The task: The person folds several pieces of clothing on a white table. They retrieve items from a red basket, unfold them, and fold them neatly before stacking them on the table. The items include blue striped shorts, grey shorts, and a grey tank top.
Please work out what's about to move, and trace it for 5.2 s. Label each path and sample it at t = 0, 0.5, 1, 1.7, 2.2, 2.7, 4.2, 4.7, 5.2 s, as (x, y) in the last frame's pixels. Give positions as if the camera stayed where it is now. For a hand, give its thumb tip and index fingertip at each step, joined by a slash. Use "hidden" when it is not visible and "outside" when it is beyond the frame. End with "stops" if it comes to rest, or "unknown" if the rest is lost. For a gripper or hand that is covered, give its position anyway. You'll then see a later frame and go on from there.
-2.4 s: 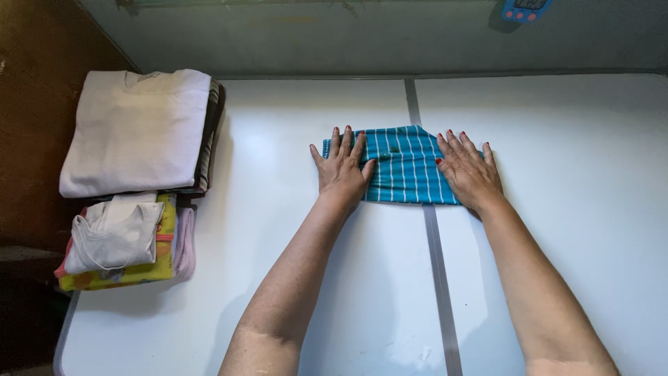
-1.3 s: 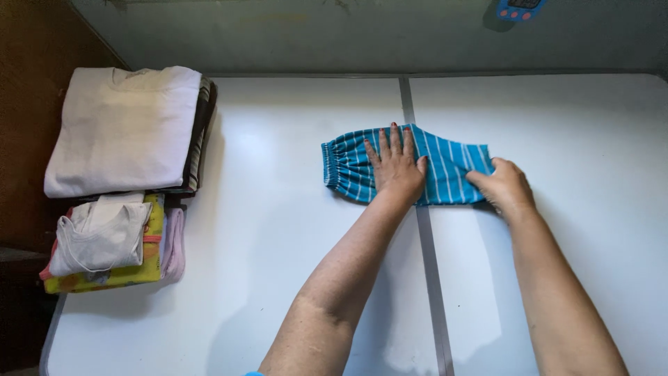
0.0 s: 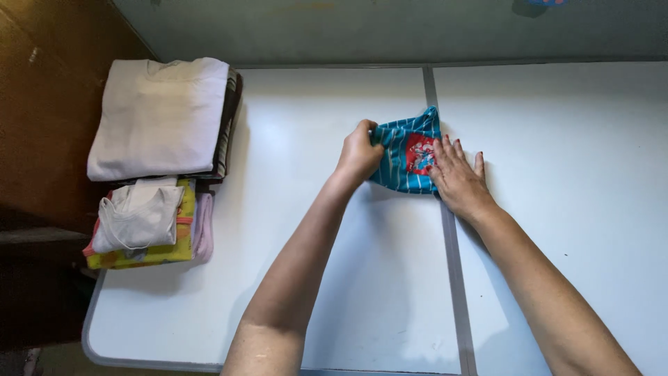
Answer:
blue striped shorts: (405, 155) (402, 154) (408, 159) (411, 156) (404, 170) stops
left hand: (382, 150)/(379, 129) (395, 147)/(386, 124) (401, 151)/(390, 129) (403, 160)/(380, 133) (387, 137)/(404, 112) (392, 122)/(400, 121) (400, 159)/(399, 131) (396, 163)/(395, 135) (404, 161)/(400, 134)
right hand: (432, 168)/(434, 141) (408, 149)/(413, 123) (419, 140)/(430, 114) (416, 164)/(426, 139) (426, 157)/(443, 153) (432, 166)/(439, 151) (411, 157)/(421, 128) (425, 148)/(431, 123) (416, 162)/(427, 134)

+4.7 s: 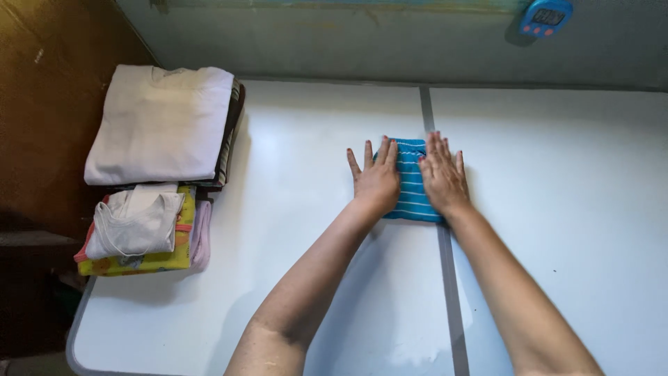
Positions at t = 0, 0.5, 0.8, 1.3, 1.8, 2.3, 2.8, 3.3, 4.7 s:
blue striped shorts: (410, 181) (406, 178) (409, 180) (410, 181) (419, 184) (437, 169) (450, 127) (344, 121) (124, 248)
left hand: (394, 171)/(393, 143) (401, 170)/(399, 143) (394, 173)/(390, 143) (386, 172)/(368, 161) (393, 177)/(387, 171) (416, 158)/(411, 149) (424, 113)/(427, 89) (318, 110)/(319, 79) (133, 191)/(122, 161)
right hand: (423, 157)/(429, 133) (413, 170)/(425, 144) (424, 170)/(439, 145) (436, 175)/(454, 171) (433, 185)/(444, 184) (466, 163)/(470, 161) (490, 122)/(495, 121) (390, 113)/(391, 100) (129, 219)/(110, 182)

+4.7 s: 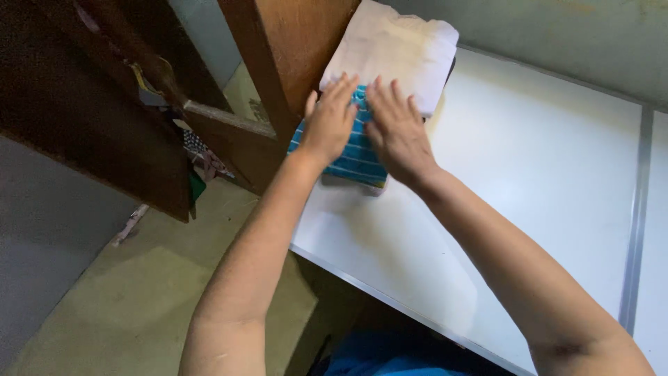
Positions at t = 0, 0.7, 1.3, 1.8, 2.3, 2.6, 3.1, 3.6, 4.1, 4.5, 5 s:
left hand: (355, 105)/(358, 77) (356, 122)/(363, 118) (353, 119)/(361, 106) (341, 90)/(344, 69) (425, 107)/(421, 75) (478, 132)/(488, 97) (600, 207)/(620, 165) outside outside outside outside
right hand: (367, 122)/(367, 87) (363, 140)/(367, 118) (365, 139)/(371, 114) (399, 121)/(410, 86) (472, 156)/(494, 119) (529, 184)/(556, 149) (666, 253)/outside outside outside outside outside

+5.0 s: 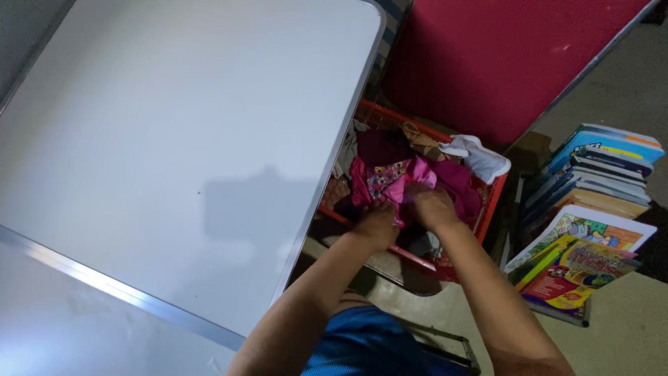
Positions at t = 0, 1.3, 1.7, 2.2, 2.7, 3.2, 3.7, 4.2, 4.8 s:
grey shorts with white trim: (477, 159) (409, 171) (393, 178) (400, 185) (416, 176) (420, 142) (335, 98) (151, 152) (44, 331)
left hand: (396, 225)/(396, 213) (395, 212)/(386, 197) (387, 212)/(384, 192) (393, 200)/(394, 185) (394, 175)/(394, 172) (381, 133)/(380, 130) (255, 86)/(270, 90) outside/(36, 143) outside
right hand: (420, 198)/(416, 198) (444, 170)/(445, 163) (429, 231)/(417, 191) (407, 191)/(406, 172) (435, 176)/(432, 175) (460, 123)/(460, 125) (376, 46)/(374, 37) (170, 70)/(170, 61) (13, 304)/(15, 299)

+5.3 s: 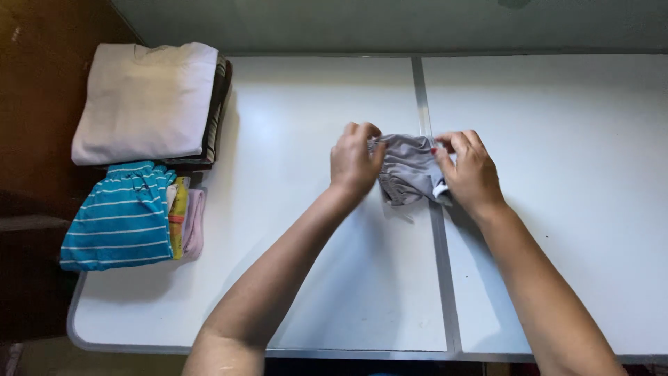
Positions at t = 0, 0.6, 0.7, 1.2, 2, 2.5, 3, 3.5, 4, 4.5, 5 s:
grey shorts with white trim: (408, 169) (414, 156) (413, 153) (414, 136) (412, 136) (410, 192) (411, 173) (419, 170) (419, 161) (418, 154) (414, 139)
left hand: (382, 146)/(376, 134) (402, 183)/(406, 145) (400, 179)/(405, 141) (398, 178)/(393, 165) (391, 132)/(389, 133) (388, 151)/(389, 148) (403, 153)/(395, 126) (418, 163)/(423, 152) (423, 212)/(450, 199) (391, 189)/(392, 180) (391, 156)/(393, 147)
right hand: (438, 152)/(437, 142) (434, 167)/(432, 150) (434, 163)/(431, 146) (442, 156)/(439, 149) (442, 138)/(441, 131) (439, 144)/(425, 148) (419, 151)/(423, 126) (429, 138)/(425, 131) (430, 130)/(419, 118) (426, 206)/(431, 188) (439, 158)/(433, 148)

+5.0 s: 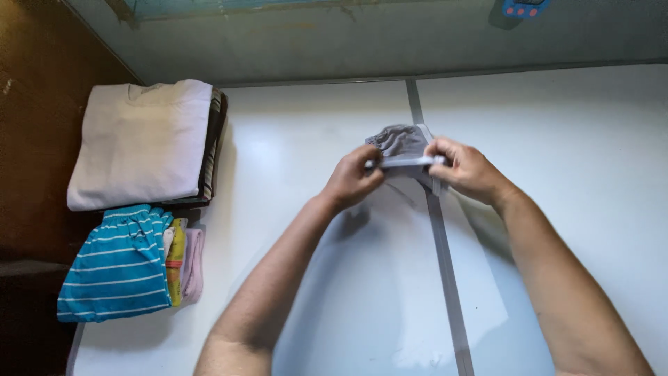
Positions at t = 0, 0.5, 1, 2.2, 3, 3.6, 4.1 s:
grey shorts with white trim: (405, 157) (409, 152) (405, 155) (396, 165) (411, 129) (398, 162) (403, 164)
left hand: (383, 174)/(384, 164) (385, 129)/(381, 132) (390, 145)/(392, 128) (370, 153)/(370, 129) (378, 129)/(382, 126) (386, 151)/(389, 138) (386, 155)/(384, 131)
right hand: (431, 176)/(425, 165) (433, 124)/(442, 105) (418, 134)/(414, 114) (417, 154)/(415, 133) (448, 137)/(438, 127) (403, 155)/(409, 130) (414, 154)/(427, 132)

